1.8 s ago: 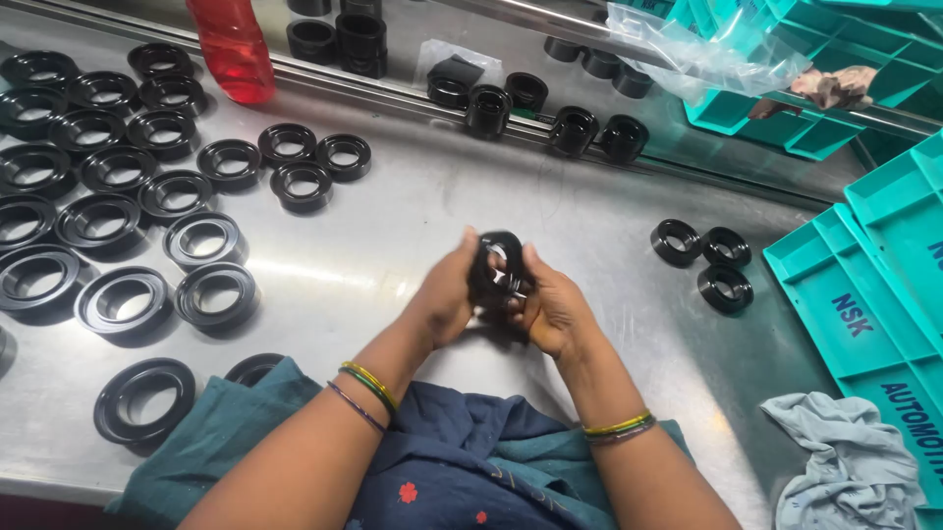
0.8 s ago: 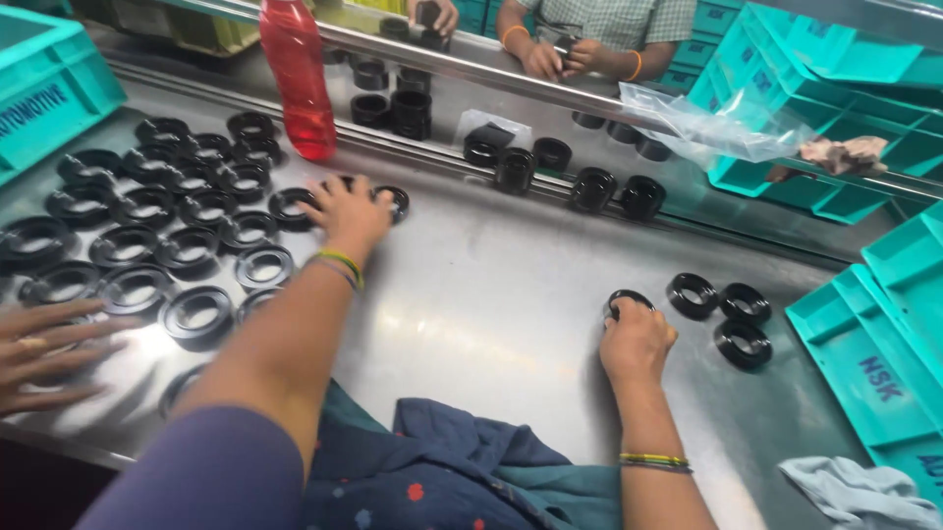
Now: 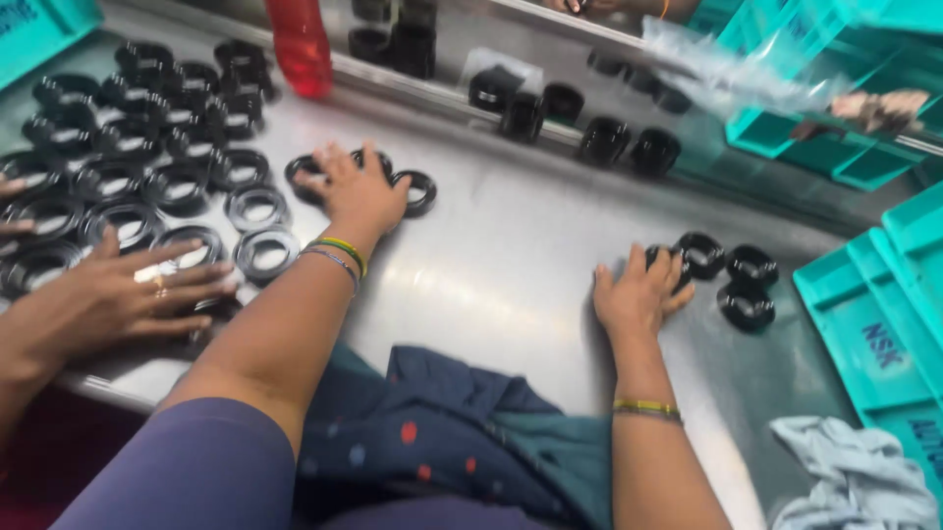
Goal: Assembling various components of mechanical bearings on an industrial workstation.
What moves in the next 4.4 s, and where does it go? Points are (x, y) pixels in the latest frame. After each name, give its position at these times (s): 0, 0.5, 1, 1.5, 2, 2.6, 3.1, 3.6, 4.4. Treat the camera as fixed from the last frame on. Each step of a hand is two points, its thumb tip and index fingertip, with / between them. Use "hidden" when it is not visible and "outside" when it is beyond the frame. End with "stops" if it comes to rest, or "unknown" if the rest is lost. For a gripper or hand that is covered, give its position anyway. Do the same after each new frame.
black bearing ring: (414, 191) (445, 220) (515, 241) (542, 264) (531, 258) (531, 255) (513, 246) (501, 246) (621, 233)
left hand: (405, 189)/(365, 149) (451, 234)/(450, 228) (513, 279)/(525, 255) (522, 302)/(549, 267) (521, 294)/(542, 268) (515, 294)/(540, 259) (483, 229)/(508, 242) (466, 223)/(504, 228) (453, 247)/(407, 214)
right hand: (600, 273)/(637, 251) (570, 274)/(577, 253) (562, 249)/(526, 258) (565, 240)/(527, 245) (547, 244)/(527, 239) (551, 247)/(530, 241) (549, 265)/(530, 263) (513, 273)/(521, 251) (598, 264)/(596, 243)

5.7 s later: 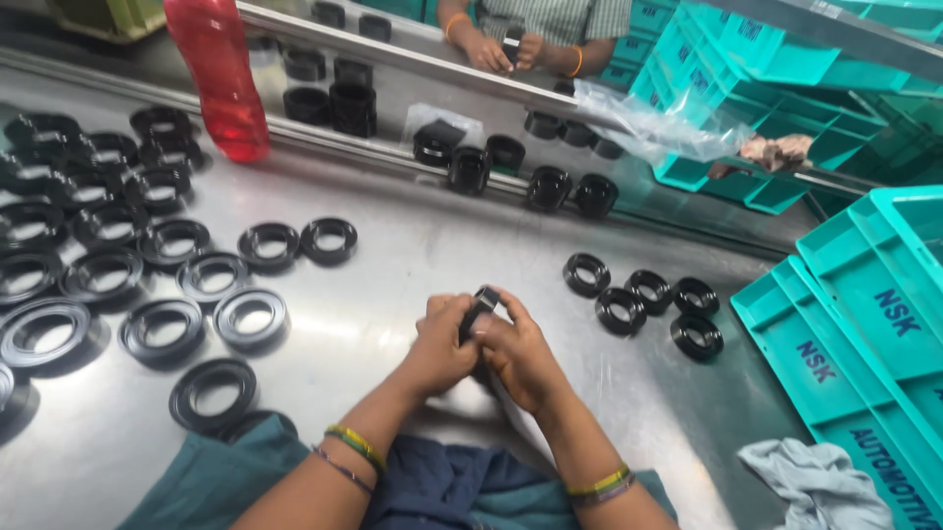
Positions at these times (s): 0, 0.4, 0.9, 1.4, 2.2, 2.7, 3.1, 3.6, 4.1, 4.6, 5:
black bearing ring: (620, 309) (620, 309) (620, 309) (620, 309) (620, 309) (620, 309) (620, 309) (642, 317) (680, 319) (664, 311) (664, 311)
black bearing ring: (586, 274) (586, 274) (586, 274) (586, 274) (586, 274) (586, 274) (586, 274) (606, 274) (645, 268) (636, 267) (636, 267)
black bearing ring: (479, 314) (482, 313) (487, 316) (490, 318) (473, 321) (464, 330) (529, 327) (599, 303) (630, 293) (620, 295) (620, 295)
black bearing ring: (329, 238) (329, 238) (329, 238) (329, 238) (329, 238) (329, 238) (329, 238) (351, 251) (370, 264) (454, 272) (467, 270)
black bearing ring: (270, 244) (270, 244) (270, 244) (270, 244) (270, 244) (270, 244) (270, 244) (291, 256) (308, 274) stops
left hand: (474, 347)/(482, 312) (475, 348)/(486, 306) (475, 348)/(489, 308) (482, 344)/(495, 309) (446, 291)/(466, 312) (425, 288)/(477, 303) (427, 278)/(438, 284) (384, 271)/(351, 248) (384, 285)/(370, 276) (453, 298)/(461, 277) (454, 308)/(468, 275)
right hand: (497, 313)/(476, 295) (507, 298)/(473, 304) (507, 304)/(487, 286) (509, 312)/(487, 294) (497, 302)/(482, 315) (474, 335)/(476, 311) (507, 341)/(508, 320) (554, 297)/(577, 269) (588, 273)/(616, 257) (488, 253)/(450, 278) (478, 271)/(465, 250)

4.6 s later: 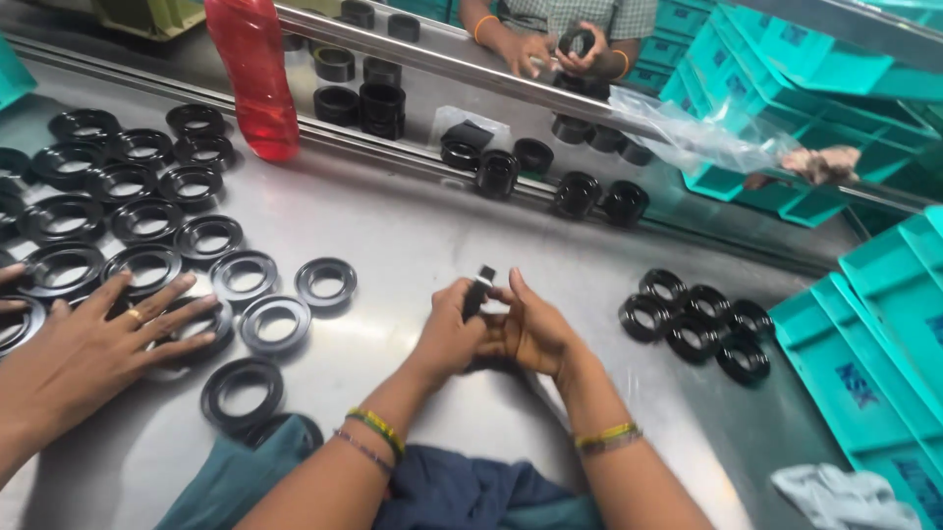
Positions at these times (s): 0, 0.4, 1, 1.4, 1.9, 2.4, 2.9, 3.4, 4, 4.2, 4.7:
black bearing ring: (477, 293) (490, 294) (492, 301) (494, 303) (490, 302) (472, 294) (469, 310) (614, 276) stops
black bearing ring: (326, 283) (326, 283) (326, 283) (326, 283) (326, 283) (326, 283) (326, 283) (404, 283) (492, 302) stops
left hand: (474, 318)/(483, 296) (476, 329)/(491, 295) (490, 326)/(499, 296) (481, 335)/(499, 297) (487, 330)/(495, 299) (461, 288)/(476, 292) (428, 282)/(401, 274) (439, 318)/(413, 298) (496, 336)/(500, 300) (484, 332)/(498, 297) (481, 331)/(495, 296)
right hand: (512, 272)/(472, 298) (502, 292)/(489, 269) (493, 313)/(493, 272) (519, 289)/(491, 282) (486, 316)/(492, 271) (508, 296)/(485, 300) (483, 314)/(480, 315) (568, 296)/(585, 267) (501, 287)/(485, 280) (509, 289)/(490, 289) (512, 283)/(487, 282)

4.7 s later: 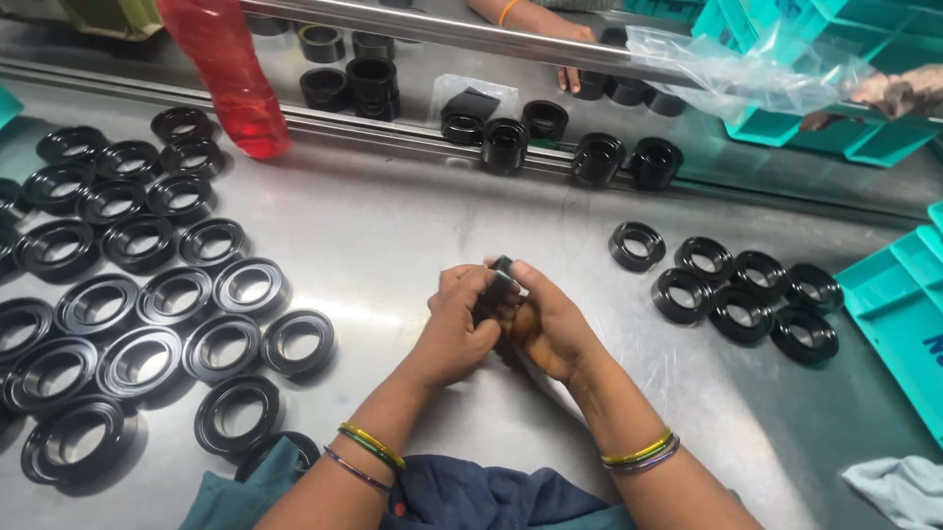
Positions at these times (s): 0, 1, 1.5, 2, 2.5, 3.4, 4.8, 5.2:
black bearing ring: (498, 287) (486, 295) (499, 299) (469, 290) (605, 284) (625, 292) stops
black bearing ring: (299, 343) (299, 343) (299, 343) (299, 343) (299, 343) (457, 267) (500, 288) (501, 289)
left hand: (488, 321)/(501, 282) (488, 316)/(495, 295) (471, 270)/(496, 292) (399, 249)/(474, 247) (435, 309)/(385, 293) (474, 279)/(472, 260) (495, 322)/(509, 299) (496, 323)/(515, 302)
right hand: (517, 268)/(492, 267) (507, 282)/(497, 263) (511, 269)/(503, 285) (473, 306)/(472, 274) (585, 294)/(590, 275) (522, 272)/(486, 294) (511, 274)/(494, 257) (521, 266)/(502, 263)

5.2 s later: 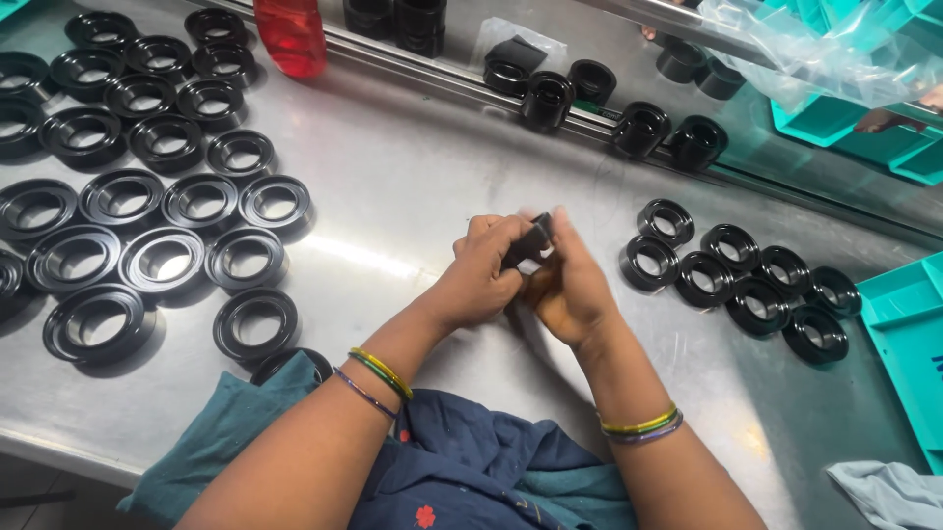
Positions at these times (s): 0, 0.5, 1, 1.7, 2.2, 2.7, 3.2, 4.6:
black bearing ring: (529, 240) (500, 229) (474, 222) (595, 214) (615, 213) stops
black bearing ring: (274, 205) (274, 205) (274, 205) (268, 203) (424, 220) (511, 238) (528, 241) (512, 239)
left hand: (515, 277)/(537, 258) (466, 204)/(489, 222) (439, 195)/(484, 200) (382, 211)/(300, 179) (447, 234)/(426, 233) (511, 272)/(513, 234) (513, 283)/(528, 247) (506, 267)/(523, 245)
right hand: (552, 220)/(528, 216) (541, 239)/(519, 239) (496, 264)/(499, 235) (576, 244)/(570, 224) (524, 251)/(521, 233) (521, 241)/(507, 228) (531, 228)/(512, 216) (546, 226)/(517, 228)

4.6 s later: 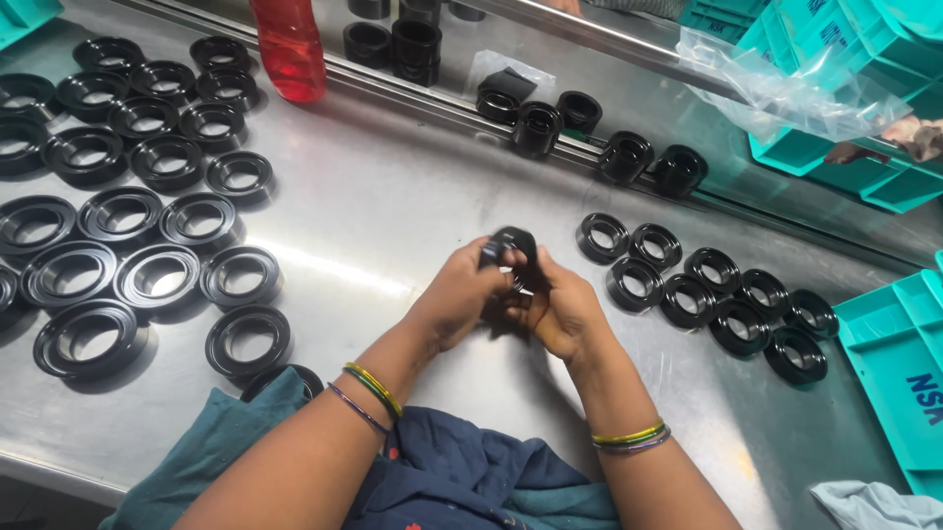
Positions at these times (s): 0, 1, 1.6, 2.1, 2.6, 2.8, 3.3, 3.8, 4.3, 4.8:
black bearing ring: (740, 327) (740, 327) (740, 327) (740, 327) (740, 327) (740, 327) (740, 327) (740, 327) (745, 318) (708, 285)
black bearing ring: (634, 283) (634, 283) (634, 283) (654, 285) outside outside outside hidden hidden hidden
black bearing ring: (603, 237) (603, 237) (607, 246) (658, 271) outside outside outside hidden hidden hidden
black bearing ring: (510, 259) (496, 255) (608, 232) (677, 261) outside outside outside hidden hidden hidden
black bearing ring: (796, 356) (796, 356) (796, 356) (796, 356) (796, 356) (796, 356) (796, 356) (796, 354) (753, 305) (715, 275)
left hand: (504, 286)/(520, 265) (423, 212)/(496, 229) (503, 233)/(497, 226) (505, 264)/(497, 249) (488, 274)/(479, 261) (479, 280)/(470, 267) (495, 289)/(490, 276) (497, 282)/(493, 271) (498, 280)/(496, 269) (494, 278)/(487, 267)
right hand: (542, 248)/(514, 249) (496, 290)/(490, 254) (594, 248)/(602, 200) (622, 296)/(640, 231) outside/(941, 309) outside outside (791, 382)/(810, 338) (737, 329)/(765, 288) (673, 316)/(699, 260)

